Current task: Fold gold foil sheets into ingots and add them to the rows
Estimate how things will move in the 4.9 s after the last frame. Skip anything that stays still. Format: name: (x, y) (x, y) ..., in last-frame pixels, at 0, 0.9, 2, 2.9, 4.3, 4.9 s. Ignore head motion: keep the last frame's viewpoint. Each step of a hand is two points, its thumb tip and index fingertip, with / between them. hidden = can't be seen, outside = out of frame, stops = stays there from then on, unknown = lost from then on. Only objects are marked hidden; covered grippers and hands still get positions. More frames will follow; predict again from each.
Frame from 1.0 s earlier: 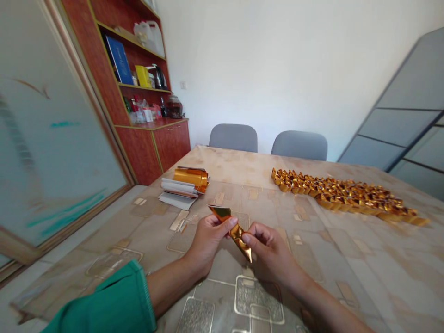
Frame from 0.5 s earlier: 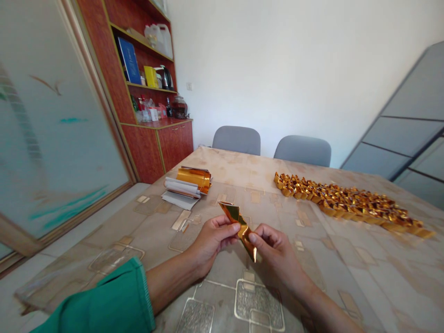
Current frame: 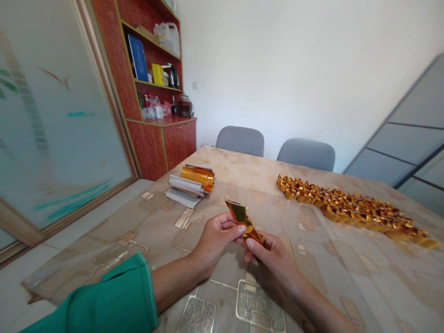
folded gold foil sheet: (246, 227) (248, 241) (245, 230) (244, 225) stops
left hand: (249, 227)/(245, 223) (249, 237)/(248, 229) (250, 232)/(245, 231) (249, 230)/(246, 227) (253, 233)/(249, 229) (250, 232)/(250, 231)
right hand: (248, 239)/(243, 247) (254, 250)/(246, 227) (254, 251)/(249, 247) (252, 243)/(254, 249) (248, 240)/(252, 244) (255, 240)/(257, 230)

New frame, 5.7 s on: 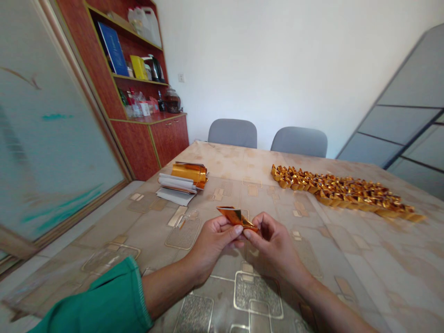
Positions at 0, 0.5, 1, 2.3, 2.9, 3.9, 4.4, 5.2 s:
folded gold foil sheet: (239, 219) (240, 220) (238, 223) (236, 217) (236, 216) (243, 213) (234, 207) (245, 229)
left hand: (247, 228)/(245, 226) (248, 228)/(247, 226) (246, 231)/(245, 230) (242, 222)/(236, 214) (241, 222)/(236, 214) (238, 222)/(244, 222) (233, 208)/(227, 209) (241, 226)/(239, 220)
right hand: (244, 230)/(254, 235) (248, 228)/(254, 231) (242, 232)/(251, 235) (243, 231)/(248, 239) (245, 228)/(250, 239) (250, 223)/(254, 233) (261, 215)/(259, 230) (250, 240)/(241, 240)

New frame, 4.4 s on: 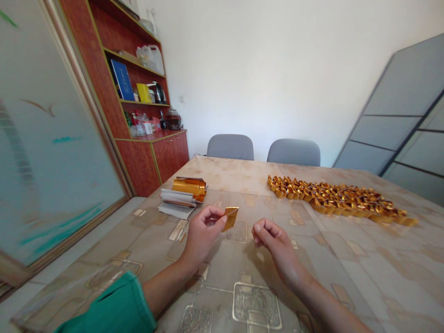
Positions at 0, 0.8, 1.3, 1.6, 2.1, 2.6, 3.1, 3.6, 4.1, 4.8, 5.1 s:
folded gold foil sheet: (230, 217) (241, 238) (240, 230) (241, 233) (245, 237) (239, 231) stops
left hand: (230, 218)/(224, 219) (238, 235)/(236, 230) (242, 236)/(232, 236) (245, 242)/(235, 242) (248, 244)/(239, 244) (244, 239)/(235, 238) (244, 240)/(234, 239) (241, 236)/(235, 236) (243, 237)/(236, 239) (245, 240)/(238, 238) (241, 235)/(232, 235)
right hand: (255, 224)/(255, 239) (246, 248)/(237, 249) (246, 237)/(250, 243) (244, 241)/(250, 247) (246, 251)/(251, 255) (246, 237)/(247, 245) (245, 241)/(248, 249) (248, 235)/(251, 241) (253, 234)/(255, 240) (247, 239)/(248, 245) (242, 240)/(248, 236)

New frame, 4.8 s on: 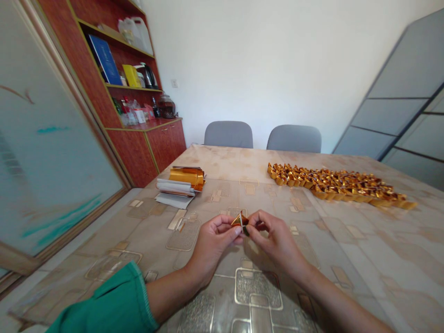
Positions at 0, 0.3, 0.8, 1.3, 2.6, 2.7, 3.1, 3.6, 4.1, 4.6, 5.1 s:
left hand: (246, 229)/(238, 226) (242, 224)/(233, 224) (240, 222)/(233, 223) (241, 225)/(234, 226) (241, 224)/(233, 226) (240, 222)/(232, 224) (241, 223)/(236, 222) stops
right hand: (248, 227)/(249, 233) (243, 228)/(249, 224) (247, 228)/(249, 213) (250, 228)/(251, 234) (245, 230)/(246, 231) (245, 230)/(249, 221) (249, 226)/(249, 224) (249, 230)/(249, 226) (252, 226)/(255, 216) (251, 229)/(250, 230) (248, 228)/(249, 229)

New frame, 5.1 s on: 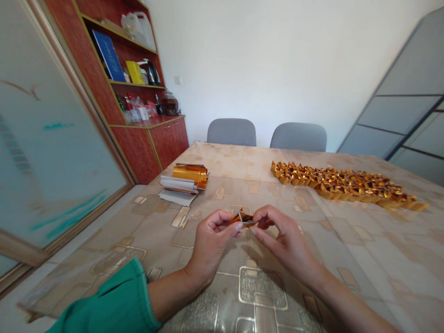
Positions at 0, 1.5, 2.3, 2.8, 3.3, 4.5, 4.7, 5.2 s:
folded gold foil sheet: (243, 219) (242, 220) (247, 225) (253, 249) (253, 248) (244, 220) (251, 232) (251, 234)
left hand: (245, 224)/(236, 222) (244, 220)/(235, 218) (246, 227)/(237, 226) (254, 251)/(251, 257) (249, 244)/(249, 253) (245, 220)/(240, 223) (252, 229)/(244, 235) (252, 228)/(245, 233)
right hand: (253, 227)/(254, 228) (247, 231)/(251, 222) (247, 231)/(252, 236) (253, 236)/(259, 242) (253, 238)/(258, 241) (251, 224)/(255, 218) (250, 222)/(254, 231) (253, 219)/(257, 232)

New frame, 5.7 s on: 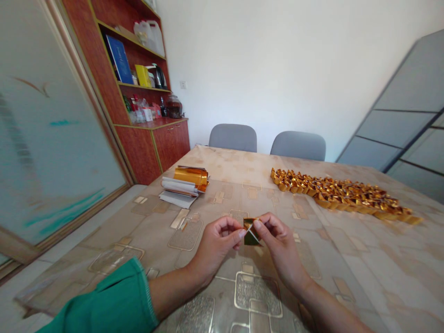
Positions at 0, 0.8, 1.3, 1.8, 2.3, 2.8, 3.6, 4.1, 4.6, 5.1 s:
folded gold foil sheet: (250, 232) (242, 245) (233, 253) (248, 251) (251, 250) (250, 243) (245, 243) (245, 243) (245, 229) (243, 242)
left hand: (249, 230)/(241, 233) (244, 237)/(243, 243) (243, 243)/(232, 248) (251, 241)/(249, 248) (248, 244)/(247, 247) (245, 241)/(247, 223) (249, 238)/(245, 231) (248, 239)/(250, 228) (242, 228)/(244, 221) (247, 238)/(251, 231)
right hand: (256, 221)/(256, 234) (252, 233)/(246, 245) (253, 245)/(239, 259) (259, 238)/(255, 249) (256, 237)/(250, 247) (256, 236)/(251, 240) (253, 240)/(252, 246) (253, 239)/(251, 242) (250, 244)/(246, 235) (250, 239)/(245, 238)

